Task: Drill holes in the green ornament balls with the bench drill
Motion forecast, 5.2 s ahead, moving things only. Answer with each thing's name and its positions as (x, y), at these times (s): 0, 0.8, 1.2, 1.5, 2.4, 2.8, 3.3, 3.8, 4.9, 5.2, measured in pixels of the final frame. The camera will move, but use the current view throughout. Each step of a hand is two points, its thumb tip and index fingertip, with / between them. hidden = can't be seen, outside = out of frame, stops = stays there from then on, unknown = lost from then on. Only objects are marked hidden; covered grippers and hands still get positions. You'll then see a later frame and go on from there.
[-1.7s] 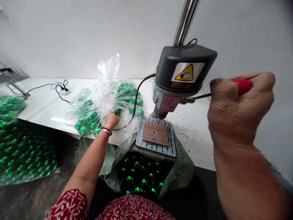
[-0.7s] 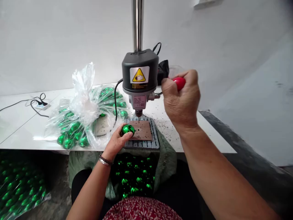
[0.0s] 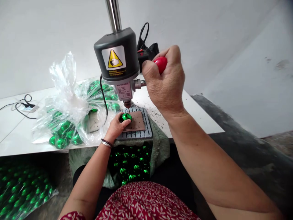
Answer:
drill feed lever with red knob: (159, 65) (161, 68) (163, 85) (162, 93) (162, 61) (163, 60) (162, 61) (162, 62) (157, 45) (157, 45)
green ornament ball: (126, 118) (131, 119) (132, 119) (133, 119) (130, 121) (120, 164) hidden hidden hidden hidden
green ornament ball: hidden hidden hidden hidden hidden hidden hidden (99, 114) (127, 118) (130, 118)
left hand: (130, 120)/(126, 114) (135, 124)/(131, 112) (136, 124)/(132, 113) (136, 124)/(132, 113) (136, 126)/(132, 116) (111, 134)/(112, 124) (113, 103)/(111, 105) (103, 116)/(101, 110) (130, 118)/(128, 114) (134, 121)/(130, 114)
right hand: (145, 61)/(156, 65) (144, 66)/(157, 68) (150, 82)/(158, 83) (150, 89)/(157, 91) (147, 62)/(154, 68) (149, 58)/(155, 63) (144, 58)/(156, 64) (143, 58)/(157, 65) (144, 43)/(158, 49) (144, 42)/(157, 48)

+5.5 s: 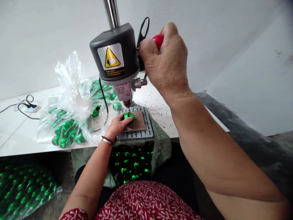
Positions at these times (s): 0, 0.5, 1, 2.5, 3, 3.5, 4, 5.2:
drill feed lever with red knob: (157, 42) (157, 41) (157, 41) (161, 58) (162, 81) (161, 82) (161, 79) (157, 109)
left hand: (132, 118)/(131, 115) (131, 118)/(131, 115) (136, 122)/(132, 113) stops
right hand: (146, 40)/(157, 45) (143, 38)/(156, 44) (144, 41)/(159, 45) (147, 60)/(160, 58) (149, 78)/(157, 80) (148, 80)/(154, 83) (148, 78)/(154, 81) (148, 103)/(151, 104)

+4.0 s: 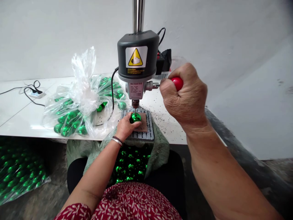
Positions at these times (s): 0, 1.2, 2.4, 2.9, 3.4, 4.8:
drill feed lever with red knob: (176, 84) (166, 111) (181, 65) (181, 66) (182, 65) (179, 64)
left hand: (140, 122)/(135, 114) (140, 123)/(135, 115) (116, 105)/(122, 103) unknown
right hand: (164, 81)/(169, 84) (158, 104)/(161, 105) (164, 63)/(172, 68) (165, 62)/(173, 68) (166, 63)/(173, 67) (163, 61)/(175, 63)

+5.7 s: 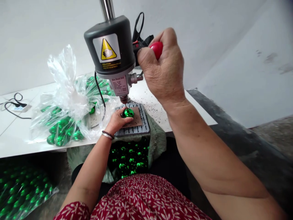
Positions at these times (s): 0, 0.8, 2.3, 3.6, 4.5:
drill feed lever with red knob: (156, 50) (158, 76) (159, 45) (157, 53) (159, 53)
clear plastic bag of green balls: (71, 107) (71, 107) (69, 111) (73, 110) (61, 109)
left hand: (132, 119)/(128, 108) (133, 120)/(129, 109) (101, 128)/(99, 121) (21, 121)/(8, 121) (85, 126)/(88, 116)
right hand: (139, 50)/(153, 51) (146, 75)/(151, 79) (145, 44)/(150, 53) (137, 45)/(150, 56) (140, 48)/(150, 56)

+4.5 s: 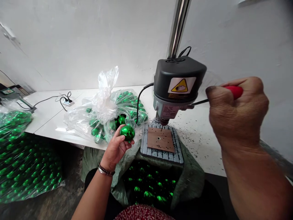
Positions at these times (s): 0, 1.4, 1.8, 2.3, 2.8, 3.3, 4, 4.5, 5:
drill feed lever with red knob: (233, 92) (233, 91) (231, 91) (232, 91) (232, 102) (225, 121) (212, 136) (231, 95) (233, 97)
green ornament ball: (127, 133) (159, 135) (156, 132) (158, 134) (160, 135) (160, 135) (160, 135) (155, 149) hidden
left hand: (125, 135)/(125, 125) (162, 139)/(158, 130) (160, 132)/(157, 126) (162, 139)/(158, 129) (163, 141)/(159, 129) (164, 141)/(160, 130) (163, 141)/(159, 129) (158, 157)/(156, 140) (123, 133)/(121, 126)
right hand: (210, 84)/(216, 91) (217, 85)/(224, 90) (213, 85)/(227, 90) (210, 87)/(225, 91) (210, 97)/(222, 100) (209, 113)/(214, 118) (202, 127)/(204, 128) (211, 92)/(220, 95) (210, 92)/(221, 95)

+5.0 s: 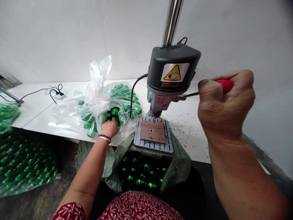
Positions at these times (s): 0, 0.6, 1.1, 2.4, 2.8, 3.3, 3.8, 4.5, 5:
drill feed lever with red knob: (224, 86) (222, 90) (221, 89) (222, 100) (222, 101) (220, 102) (219, 104) (205, 121) (222, 85)
green ornament ball: hidden (131, 127) (148, 124) (153, 128) (154, 129) (153, 128) (153, 128) (153, 128) (151, 133)
left hand: (117, 126)/(115, 120) (129, 126)/(131, 119) (151, 127)/(149, 123) (155, 134)/(153, 123) (155, 134)/(152, 123) (155, 134)/(152, 123) (155, 134)/(151, 123) (155, 134)/(152, 124) (153, 139)/(150, 129)
right hand: (202, 82)/(212, 84) (202, 84)/(211, 87) (205, 82)/(210, 87) (203, 94)/(210, 97) (202, 95)/(208, 96) (202, 97)/(208, 99) (201, 99)/(208, 102) (192, 116)/(196, 118) (201, 78)/(212, 84)

